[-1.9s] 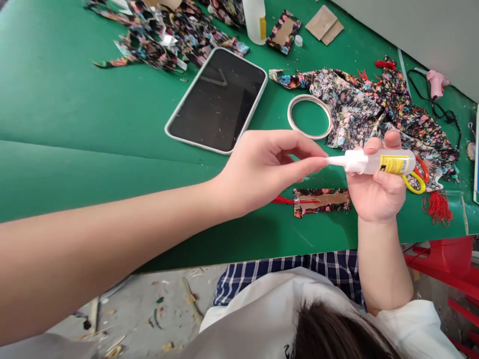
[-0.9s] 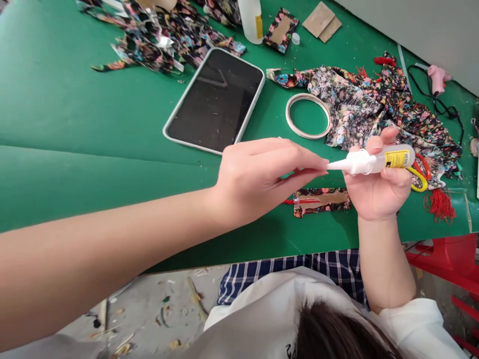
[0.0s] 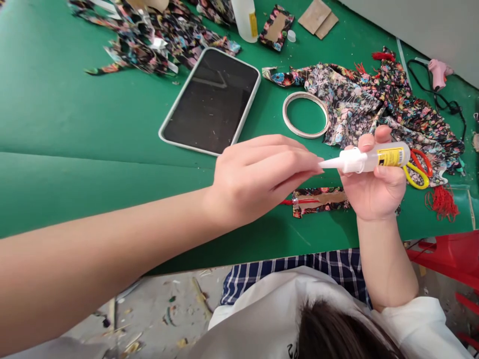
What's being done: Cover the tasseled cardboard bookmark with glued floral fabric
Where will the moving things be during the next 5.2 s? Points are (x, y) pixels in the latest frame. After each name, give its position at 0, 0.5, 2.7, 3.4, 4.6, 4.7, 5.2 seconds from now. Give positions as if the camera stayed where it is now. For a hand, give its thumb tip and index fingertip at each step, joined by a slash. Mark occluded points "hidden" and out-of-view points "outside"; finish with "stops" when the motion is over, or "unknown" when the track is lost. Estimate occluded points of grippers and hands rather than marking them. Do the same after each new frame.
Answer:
small glue bottle with yellow label and white nozzle: (371, 159) (370, 158) (359, 152) stops
left hand: (317, 169)/(325, 180) (308, 175)/(317, 186) (327, 179)/(323, 166) (311, 164)/(319, 168) (309, 159)/(318, 164) (309, 160)/(320, 164) (304, 151)/(307, 162)
right hand: (375, 167)/(382, 136) (375, 168)/(380, 136) (381, 138)/(359, 139) (380, 137)/(360, 138) (381, 139)/(363, 138) (382, 138)/(362, 137) (378, 139)/(363, 137)

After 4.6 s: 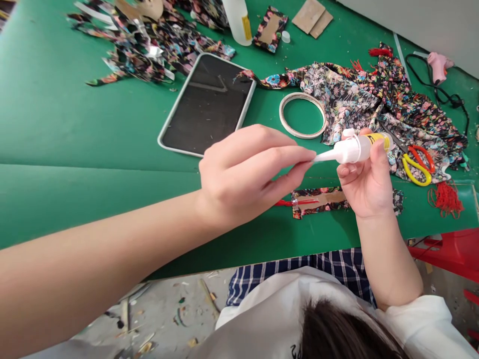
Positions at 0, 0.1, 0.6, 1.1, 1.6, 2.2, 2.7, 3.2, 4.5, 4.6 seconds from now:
left hand: (305, 160)/(313, 164) (305, 161)/(315, 164) (299, 153)/(303, 163) (301, 158)/(306, 170) (294, 147)/(306, 159) (298, 139)/(306, 151) (233, 90)/(225, 90) (225, 93)/(216, 97) (224, 100)/(242, 86) (223, 99)/(240, 84)

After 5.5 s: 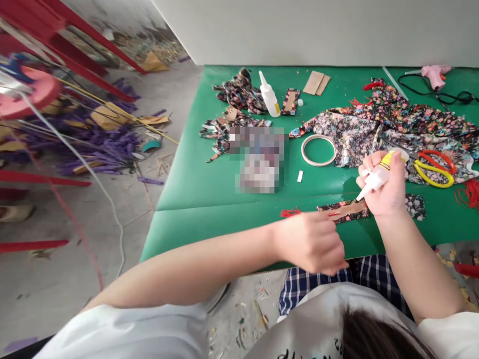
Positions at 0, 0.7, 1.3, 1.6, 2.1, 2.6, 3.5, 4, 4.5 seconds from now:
small glue bottle with yellow label and white nozzle: (382, 173) (348, 185) (343, 212) (341, 215) (338, 214) (347, 215) (341, 215) stops
left hand: (348, 264)/(328, 249) (339, 251)/(345, 235) (333, 255)/(345, 237) (338, 259)/(350, 239) (340, 258)/(352, 239) (342, 260)/(354, 239) (335, 258)/(354, 237) (335, 257)/(355, 236) (336, 265)/(349, 246)
right hand: (400, 148)/(377, 168) (345, 181)/(341, 185) (335, 230)/(334, 209) (334, 229)/(333, 212) (332, 232)/(330, 212) (334, 234)/(335, 214) (334, 228)/(333, 213) (330, 226)/(331, 212) (329, 226)/(334, 211)

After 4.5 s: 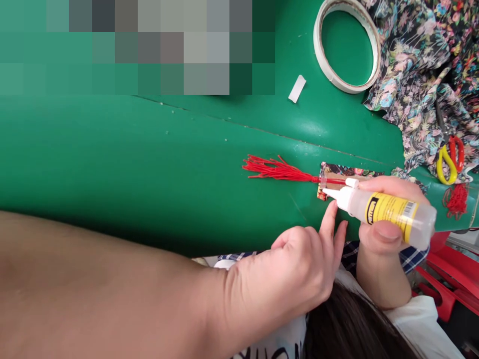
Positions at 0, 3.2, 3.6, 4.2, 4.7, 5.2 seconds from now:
small glue bottle with yellow label and white nozzle: (385, 210) hidden (418, 212) (427, 211) (438, 213) (437, 213)
left hand: (317, 253)/(336, 229) (323, 239)/(326, 228) (327, 240)/(322, 232) (324, 240)/(320, 235) (320, 239)/(320, 234) (320, 238)/(320, 236)

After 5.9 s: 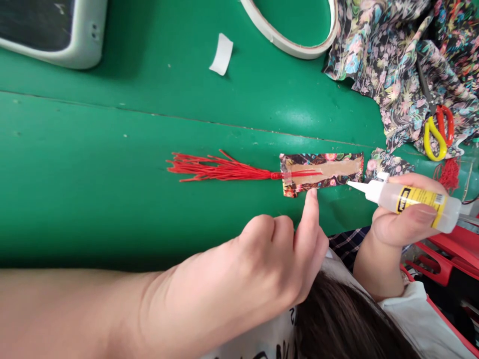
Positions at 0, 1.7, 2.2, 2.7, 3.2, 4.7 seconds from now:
small glue bottle with yellow label and white nozzle: (410, 200) hidden (377, 210) (376, 211) (351, 223) (351, 221)
left hand: (292, 242)/(295, 236) (299, 247)/(304, 225) unknown

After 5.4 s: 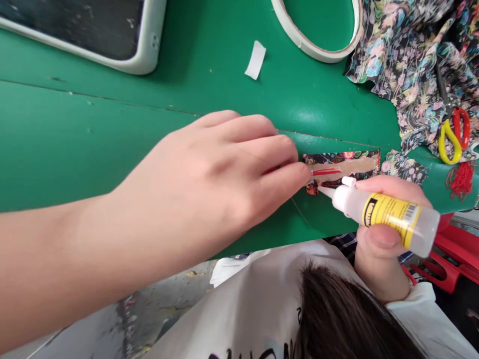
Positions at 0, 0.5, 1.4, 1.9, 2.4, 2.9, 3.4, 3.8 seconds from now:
small glue bottle with yellow label and white nozzle: (385, 213) (387, 211) (424, 200) (418, 201) (406, 209) (420, 203) (435, 198) (432, 201)
right hand: (375, 236)/(352, 193) (380, 232)/(356, 190) (432, 211)/(397, 181) (414, 214)/(390, 181) (402, 217)/(383, 185) (421, 211)/(393, 184) (436, 200)/(413, 178) (433, 205)/(410, 179)

